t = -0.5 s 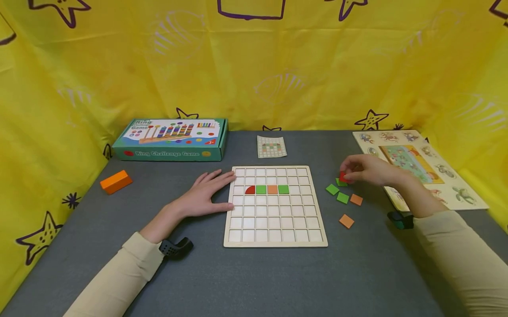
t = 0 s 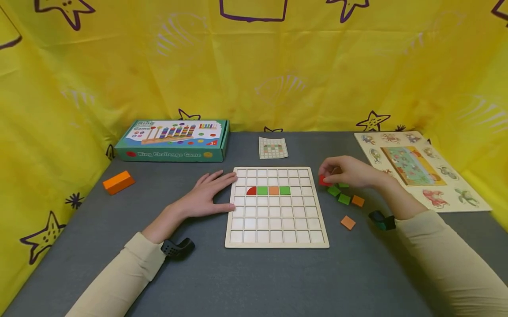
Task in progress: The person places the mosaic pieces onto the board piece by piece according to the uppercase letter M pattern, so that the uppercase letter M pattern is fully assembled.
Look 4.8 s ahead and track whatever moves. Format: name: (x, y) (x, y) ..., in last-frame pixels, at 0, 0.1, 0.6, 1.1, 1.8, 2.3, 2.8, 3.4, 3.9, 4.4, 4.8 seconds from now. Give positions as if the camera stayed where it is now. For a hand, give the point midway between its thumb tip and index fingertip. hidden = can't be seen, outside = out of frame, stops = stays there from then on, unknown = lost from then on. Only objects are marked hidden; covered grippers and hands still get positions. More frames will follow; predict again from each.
red quarter-circle tile: (323, 180) (319, 181) (304, 184) (296, 190) stops
green square tile: (333, 190) (333, 190) (333, 190) (333, 190) (333, 190) (333, 190) (333, 190) (333, 190) (331, 190) (329, 189) (319, 184)
right hand: (321, 180) (316, 180) (301, 183) (293, 187) (291, 190) (304, 185) (322, 184) (331, 188) (329, 191) (326, 186) (316, 182)

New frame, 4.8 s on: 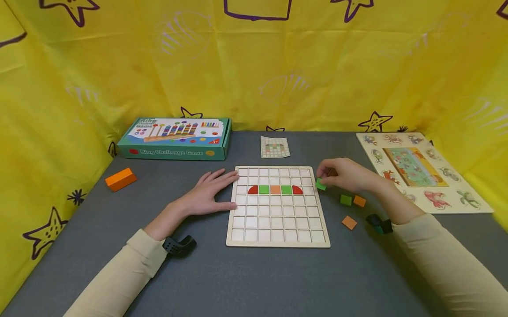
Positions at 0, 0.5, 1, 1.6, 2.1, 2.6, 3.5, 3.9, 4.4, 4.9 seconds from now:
green square tile: (321, 184) (288, 186) (267, 191) (253, 196) stops
right hand: (318, 182) (285, 182) (263, 188) (249, 194) (247, 197) (253, 193) (292, 183) (304, 182) (322, 184) (338, 189)

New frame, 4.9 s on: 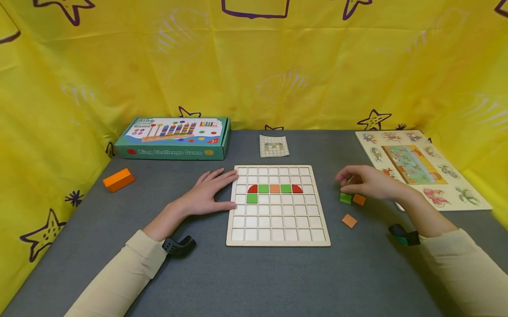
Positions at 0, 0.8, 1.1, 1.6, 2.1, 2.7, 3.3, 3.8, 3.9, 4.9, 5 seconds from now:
orange square tile: (360, 200) (360, 200) (359, 200) (360, 201) (341, 193) (299, 191) (274, 193) (256, 206) (253, 206) stops
right hand: (338, 188) (354, 196) (354, 200) (357, 199) (338, 190) (296, 188) (269, 193) (249, 203) (248, 204) (254, 200) (258, 197)

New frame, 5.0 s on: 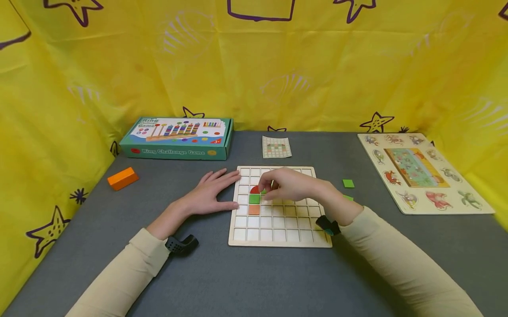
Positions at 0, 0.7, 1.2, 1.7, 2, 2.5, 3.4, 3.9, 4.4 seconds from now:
green square tile: (348, 183) (348, 183) (348, 183) (348, 183) (348, 183) (348, 183) (331, 183) (306, 186) (286, 192)
right hand: (261, 197) (300, 187) (320, 183) (338, 180) (342, 181) (344, 184) (329, 180) (303, 184) (282, 190)

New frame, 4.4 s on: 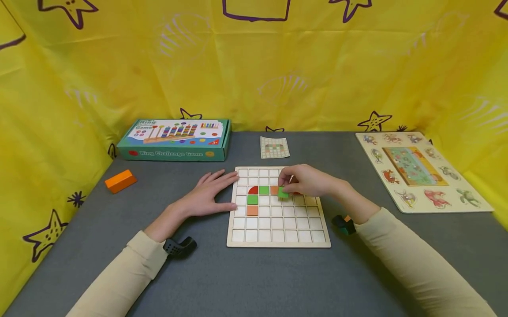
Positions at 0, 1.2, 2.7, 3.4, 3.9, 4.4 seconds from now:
green square tile: (283, 193) (276, 199) stops
green square tile: (346, 200) (346, 200) (346, 200) (346, 199) (345, 199) (329, 194)
right hand: (280, 191) (274, 196) (335, 190) (341, 201) (341, 199) (326, 191)

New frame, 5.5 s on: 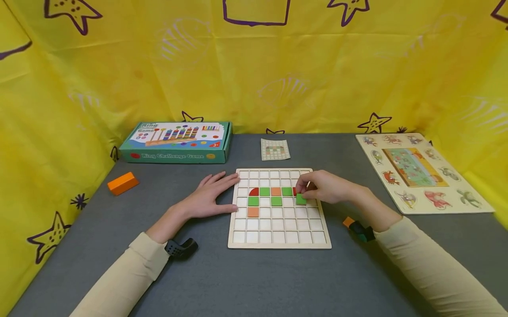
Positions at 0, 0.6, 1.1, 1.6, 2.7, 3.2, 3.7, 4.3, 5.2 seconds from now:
orange square tile: (348, 222) (348, 222) (348, 222) (348, 222) (348, 222) (349, 224) (345, 218) (345, 219) (330, 208)
right hand: (298, 197) (299, 199) (305, 197) (320, 201) (344, 219) (346, 224) (340, 221) (340, 221) (327, 207)

